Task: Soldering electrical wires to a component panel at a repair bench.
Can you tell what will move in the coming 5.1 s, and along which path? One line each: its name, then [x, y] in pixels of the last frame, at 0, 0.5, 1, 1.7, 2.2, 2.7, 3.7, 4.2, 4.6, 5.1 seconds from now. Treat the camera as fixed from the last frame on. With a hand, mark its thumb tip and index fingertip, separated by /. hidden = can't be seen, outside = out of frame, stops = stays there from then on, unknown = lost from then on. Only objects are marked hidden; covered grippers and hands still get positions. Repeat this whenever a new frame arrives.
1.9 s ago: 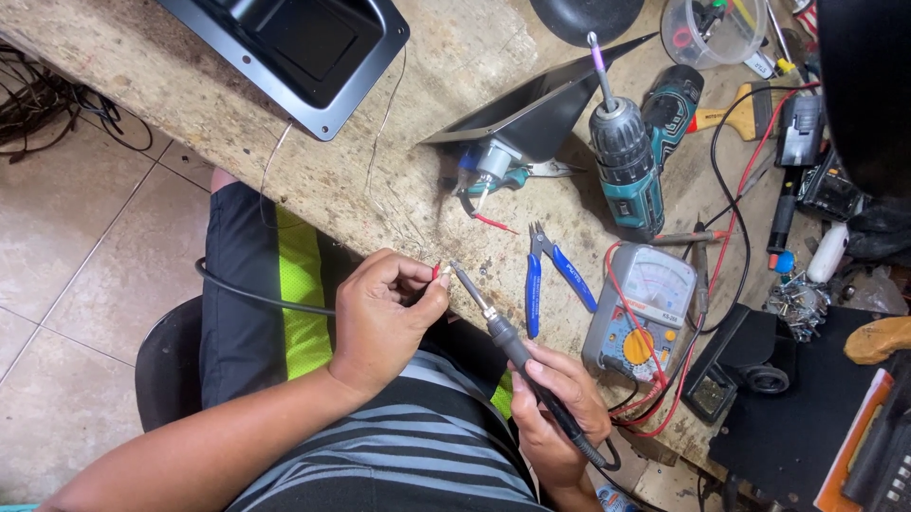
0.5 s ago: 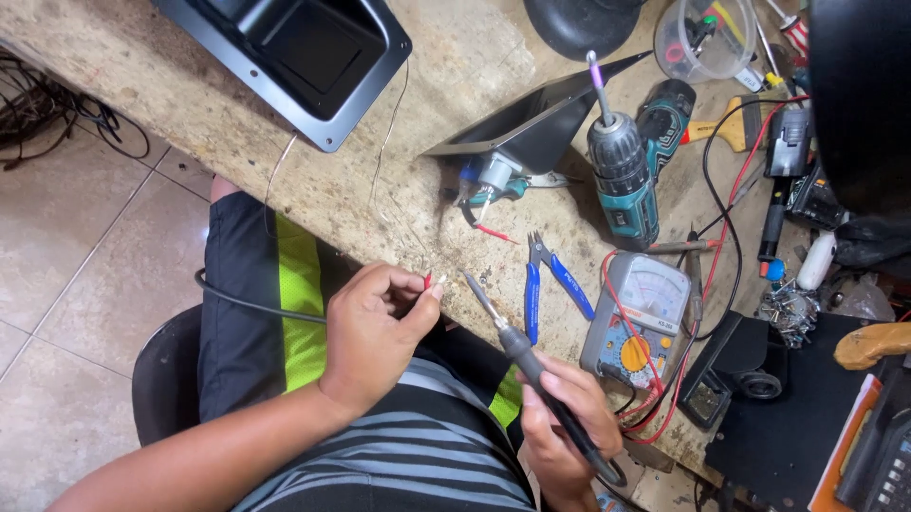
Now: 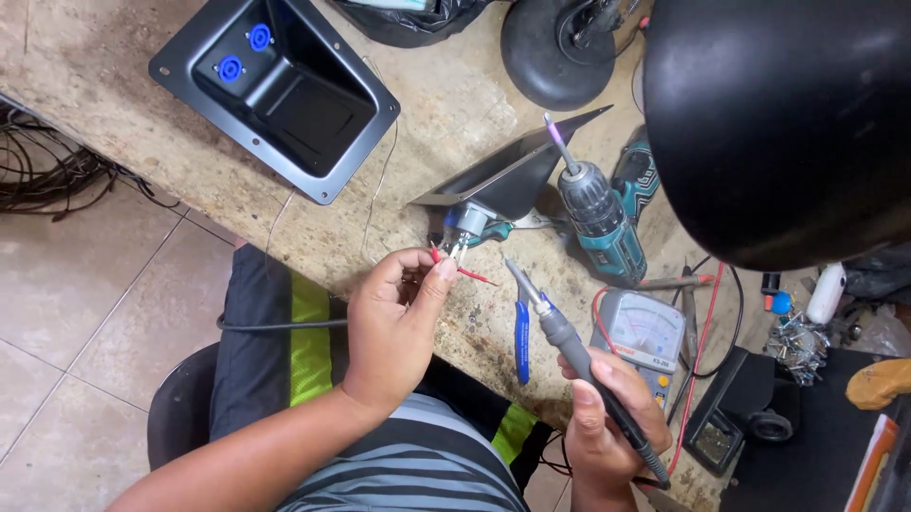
gray and black soldering iron: [575, 356] [559, 336] [576, 341] [564, 322] [560, 317] [563, 315] [567, 314] [563, 314] stops
black cable with red and white wires: [424, 273] [432, 269] [444, 272] [436, 266] [432, 265] [433, 262] [433, 250] stops
left hand: [449, 269]/[445, 270] [456, 264]/[454, 272] [464, 268]/[460, 271] [457, 256]/[457, 264] [453, 256]/[455, 262] [453, 254]/[454, 262] [456, 246]/[453, 262] stops
right hand: [582, 383]/[594, 369] [562, 361]/[579, 344] [582, 364]/[599, 350] [563, 344]/[580, 323] [558, 340]/[572, 323] [560, 337]/[575, 319] [566, 335]/[577, 318] [560, 336]/[574, 321] [560, 335]/[572, 321] [554, 336]/[566, 324]

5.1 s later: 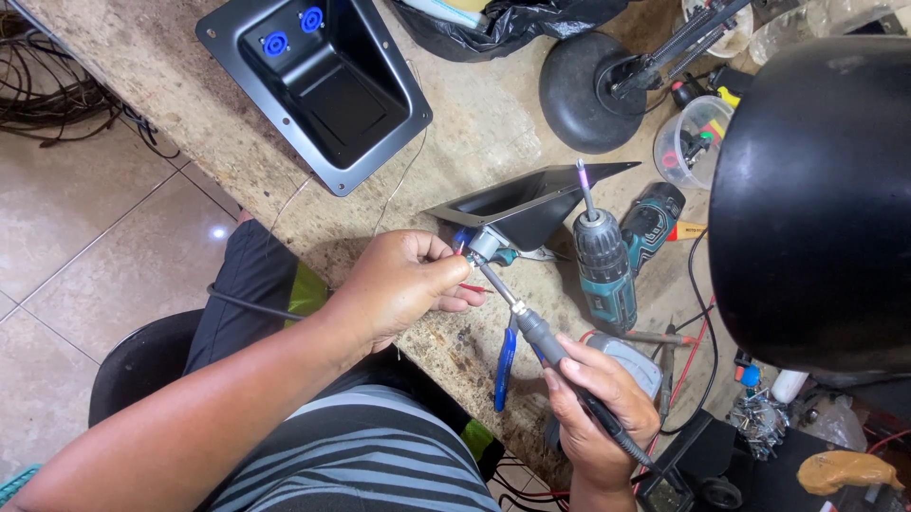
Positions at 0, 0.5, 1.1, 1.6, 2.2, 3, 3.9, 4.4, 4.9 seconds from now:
gray and black soldering iron: [552, 351] [553, 353] [558, 354] [569, 353] outside outside outside stops
black cable with red and white wires: [448, 259] [451, 261] [439, 257] [432, 255] [384, 272] [433, 346] [368, 302] [366, 255] [434, 291]
left hand: [469, 264]/[468, 278] [472, 270]/[471, 281] [465, 258]/[459, 273] [454, 261]/[449, 273] [395, 280]/[395, 272] [442, 355]/[440, 345] [377, 314]/[391, 309] [401, 272]/[409, 248] [427, 277]/[449, 288]
right hand: [545, 372]/[560, 363] [550, 373]/[565, 364] [555, 375]/[571, 366] [564, 380]/[585, 365] outside outside outside [476, 337]/[498, 320] [456, 305]/[455, 301]

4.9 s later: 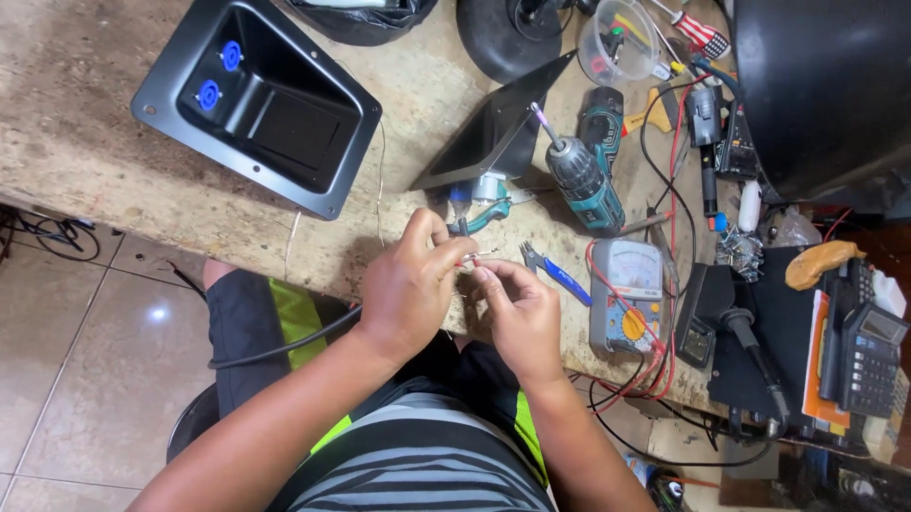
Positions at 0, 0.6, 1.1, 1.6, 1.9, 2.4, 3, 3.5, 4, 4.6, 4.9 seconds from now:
black cable with red and white wires: [457, 265] [466, 258] [430, 194] [429, 183] [402, 206] [373, 229] [410, 173] [485, 131] [482, 113] [475, 151] [472, 154]
black panel with wired blue and gray connectors: [491, 138] [491, 138] [493, 133] [496, 129] [506, 141] [506, 141] [506, 141] [536, 144] [548, 118] [544, 125] [519, 137]
teal cordless drill: [588, 174] [588, 174] [588, 174] [579, 163] [612, 150] [623, 140] [648, 180] stops
left hand: [448, 255]/[472, 256] [468, 253]/[476, 254] [455, 188]/[458, 168] [452, 197]/[449, 158] [438, 200]/[429, 167] [403, 245]/[381, 225] [453, 182]/[452, 141] [532, 125]/[552, 79] [518, 112]/[523, 54] [524, 167]/[522, 120] [503, 158]/[530, 98]
right hand: [480, 268]/[476, 265] [473, 278]/[469, 278] [474, 280]/[470, 279] [551, 206]/[575, 152] [581, 197]/[618, 157] [592, 175]/[616, 136] [551, 222]/[567, 179] [600, 182]/[591, 171] [607, 184]/[603, 164] [530, 220]/[531, 223] [513, 225]/[505, 236]

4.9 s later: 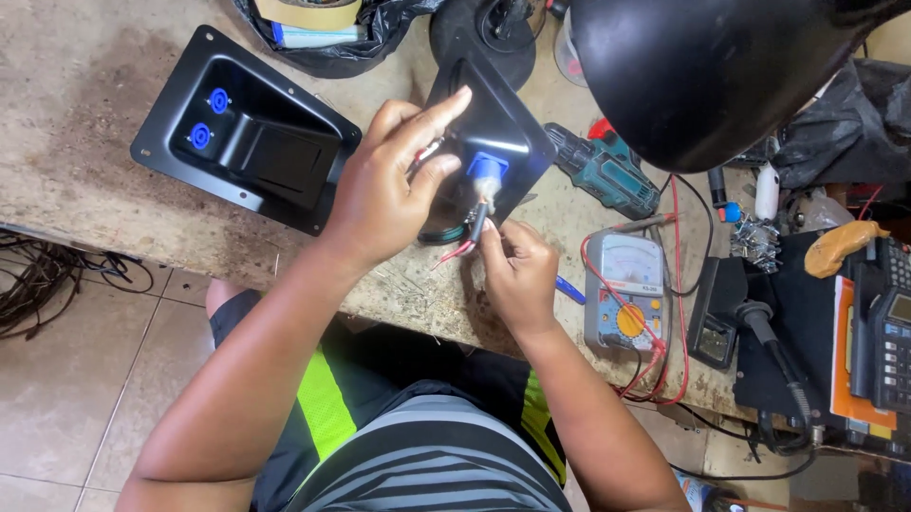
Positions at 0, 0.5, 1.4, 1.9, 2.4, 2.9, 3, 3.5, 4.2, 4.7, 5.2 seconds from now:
black cable with red and white wires: [419, 161] [382, 197] [373, 217] [369, 216] [367, 213] [375, 215] [375, 212] [366, 203] [369, 200] stops
black panel with wired blue and gray connectors: [484, 142] [458, 159] [454, 155] [447, 141] [455, 143] [456, 146] stops
left hand: [451, 162]/[463, 103] [425, 203]/[414, 158] [439, 209]/[426, 176] [424, 211]/[422, 184] [421, 205]/[369, 160] [406, 203]/[379, 185] [407, 200]/[384, 188] [420, 189]/[367, 153] stops
right hand: [487, 227]/[481, 238] [468, 226]/[457, 220] [439, 241]/[455, 211] [460, 229]/[470, 202] [467, 227]/[470, 203] [463, 223]/[470, 203] [462, 225]/[469, 205] [455, 222]/[464, 199] stops

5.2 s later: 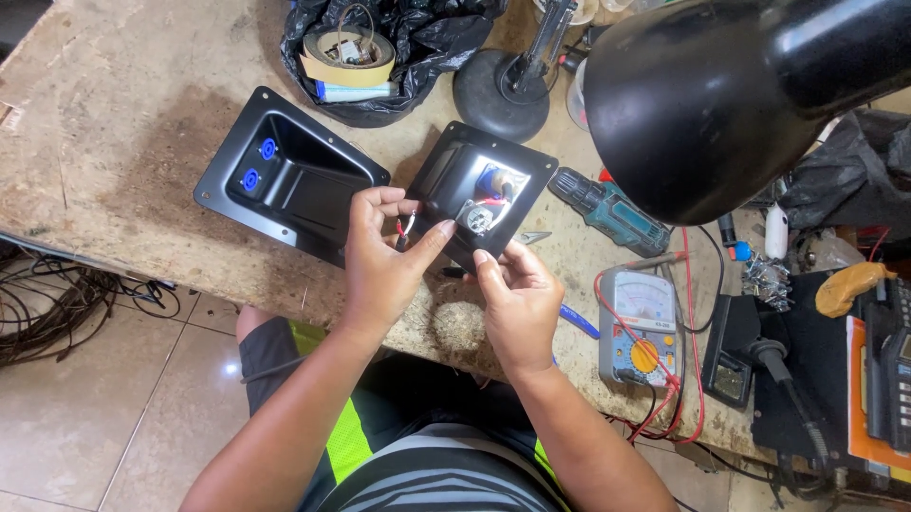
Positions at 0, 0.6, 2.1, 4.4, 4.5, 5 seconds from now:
black cable with red and white wires: [400, 238] [399, 238] [520, 354] [351, 341] [361, 342] [438, 286]
left hand: [449, 226]/[397, 194] [449, 228]/[399, 195] [542, 383]/[532, 355] [353, 345]/[370, 345] [362, 345]/[377, 341] [449, 289]/[451, 290]
right hand: [474, 253]/[484, 233] [476, 255]/[484, 233] [460, 387]/[457, 333] [482, 178]/[458, 204] [481, 180]/[457, 205] [564, 314]/[569, 302]

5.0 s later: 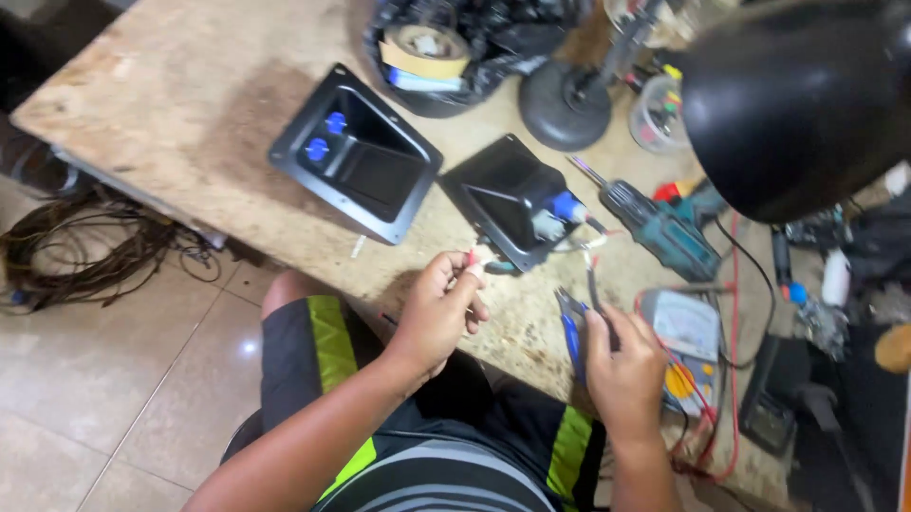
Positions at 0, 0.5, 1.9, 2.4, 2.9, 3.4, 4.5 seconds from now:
black cable with red and white wires: [465, 270] [495, 269] [514, 258] [516, 267] [513, 265] [507, 260] [504, 267]
left hand: [477, 273]/[478, 275] [508, 270]/[506, 268] [527, 258]/[532, 254] [541, 263]/[543, 253] [533, 261]/[536, 254] [526, 259]/[525, 249] [548, 267]/[519, 246]
right hand: [593, 314]/[599, 302] [586, 317]/[583, 306] [555, 318]/[544, 306] [554, 319]/[547, 305] [554, 319]/[547, 305] [561, 319]/[547, 304] [553, 319]/[536, 310]

